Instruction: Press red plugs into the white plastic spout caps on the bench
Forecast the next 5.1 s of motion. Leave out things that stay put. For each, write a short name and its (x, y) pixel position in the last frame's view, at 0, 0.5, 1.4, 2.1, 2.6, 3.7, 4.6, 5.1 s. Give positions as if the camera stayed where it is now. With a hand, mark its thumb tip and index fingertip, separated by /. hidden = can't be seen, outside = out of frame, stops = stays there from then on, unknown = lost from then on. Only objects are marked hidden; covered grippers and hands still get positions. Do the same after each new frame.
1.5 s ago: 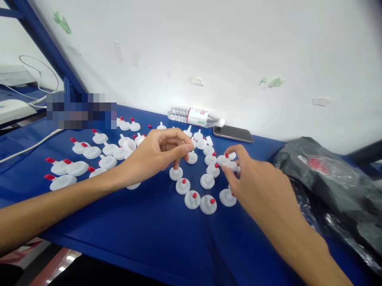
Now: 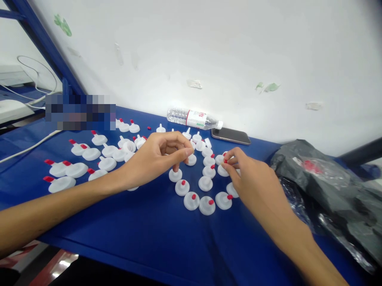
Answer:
white spout cap: hidden hidden hidden hidden hidden (200, 148) (218, 155) (219, 158)
left hand: (196, 151)/(192, 156) (196, 150)/(197, 156) (187, 151)/(193, 149) (192, 155)/(197, 157) (192, 159)/(195, 163) (202, 148)/(200, 142) (209, 163)/(214, 167) (204, 162)/(221, 167)
right hand: (228, 165)/(227, 165) (238, 152)/(234, 152) (235, 165)/(233, 164) (234, 165)/(230, 169) (235, 160)/(230, 164) (234, 150)/(227, 152) (223, 151)/(221, 154) (219, 158)/(219, 157)

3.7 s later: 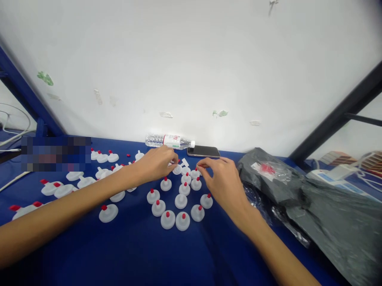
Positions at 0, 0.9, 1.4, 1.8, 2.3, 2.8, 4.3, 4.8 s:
white spout cap: (177, 168) (185, 173) (184, 177) (219, 166) (214, 183) stops
left hand: (178, 168)/(176, 163) (178, 182)/(183, 185) (173, 182)/(184, 183) (168, 172)/(177, 174) (167, 172)/(174, 171) (137, 159)/(147, 158) (100, 212)/(112, 209) (96, 209)/(109, 201)
right hand: (201, 167)/(197, 169) (187, 170)/(186, 173) (181, 176)/(183, 175) (221, 162)/(220, 162) (217, 172)/(217, 173) (216, 154)/(214, 162) (173, 164)/(171, 168) (170, 160)/(169, 160)

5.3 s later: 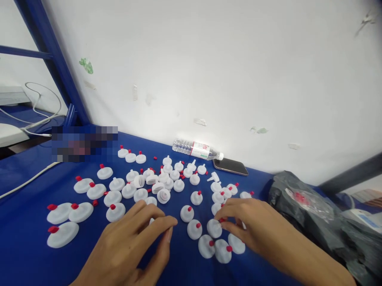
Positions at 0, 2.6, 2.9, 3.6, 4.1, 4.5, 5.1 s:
right hand: (225, 219)/(216, 225) (211, 213)/(208, 211) (209, 216)/(207, 222) (208, 169)/(210, 167) (203, 174)/(205, 167) (212, 171)/(214, 164) (215, 184)/(212, 181)

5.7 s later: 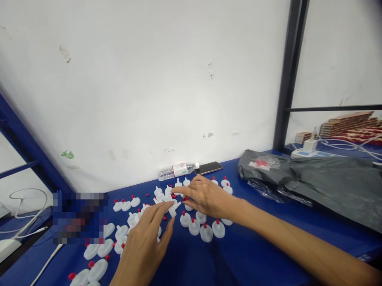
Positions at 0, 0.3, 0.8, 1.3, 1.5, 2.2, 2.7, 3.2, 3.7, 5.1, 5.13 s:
white spout cap: (174, 208) (176, 209) (175, 211) (175, 211) (172, 212) (185, 198) (195, 193) (199, 201) (199, 202) hidden hidden
left hand: (170, 216)/(174, 203) (171, 217)/(176, 203) (172, 219)/(177, 204) (171, 218)/(175, 204) (170, 217)/(172, 199) (159, 217)/(167, 209) (156, 222)/(166, 210) (157, 222)/(165, 212) (161, 218)/(167, 217) (174, 233)/(185, 234) (174, 233)/(184, 234)
right hand: (184, 201)/(174, 192) (183, 202)/(170, 196) (185, 203)/(169, 200) (186, 200)/(169, 202) (179, 209)/(172, 205) (184, 198)/(184, 198) (195, 189)/(197, 193) (198, 197)/(200, 200) (187, 191)/(190, 194) (181, 208)/(176, 200) (180, 209)/(176, 200)

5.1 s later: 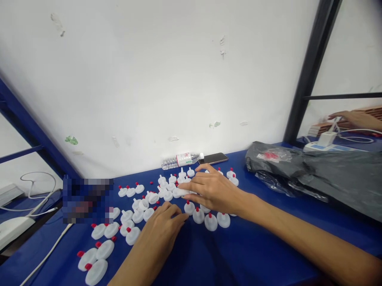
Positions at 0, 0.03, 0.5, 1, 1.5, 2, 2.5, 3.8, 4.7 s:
white spout cap: (182, 191) (182, 191) (181, 195) (182, 200) (184, 192) (183, 191) (182, 193) hidden hidden
left hand: (177, 221)/(187, 222) (177, 220)/(187, 221) (176, 216)/(182, 223) (170, 203)/(178, 195) (170, 204)/(177, 194) (170, 203)/(177, 191) (172, 205)/(177, 195) (165, 211)/(174, 214) (173, 215)/(176, 218)
right hand: (184, 197)/(180, 189) (184, 198)/(180, 189) (183, 201)/(177, 195) (180, 195)/(177, 198) (184, 186)/(174, 190) (184, 186)/(178, 190) (184, 188)/(178, 190) (190, 184)/(183, 183) (183, 205)/(179, 205)

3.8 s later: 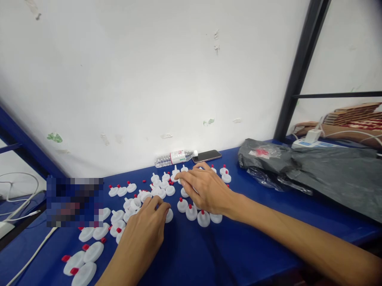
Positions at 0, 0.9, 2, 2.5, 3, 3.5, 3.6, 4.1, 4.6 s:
small red plug: hidden hidden (234, 242) (234, 242) (225, 250) hidden hidden hidden (226, 217)
white spout cap: (216, 217) (216, 217) (216, 217) (216, 217) (216, 217) (216, 217) (216, 217) (215, 216) (232, 228)
left hand: (158, 210)/(168, 212) (166, 213)/(169, 216) (168, 214)/(173, 215) (169, 215)/(173, 217) (168, 213)/(173, 214) (168, 213)/(173, 215) (168, 214)/(173, 215) (168, 214)/(173, 215) (171, 211)/(173, 213)
right hand: (183, 181)/(176, 181) (177, 203)/(172, 203) (175, 186)/(176, 192) (210, 220)/(214, 219) (215, 244)/(221, 244) (218, 211)/(215, 213) (216, 204)/(211, 207) (212, 207)/(209, 211) (231, 217)/(226, 216)

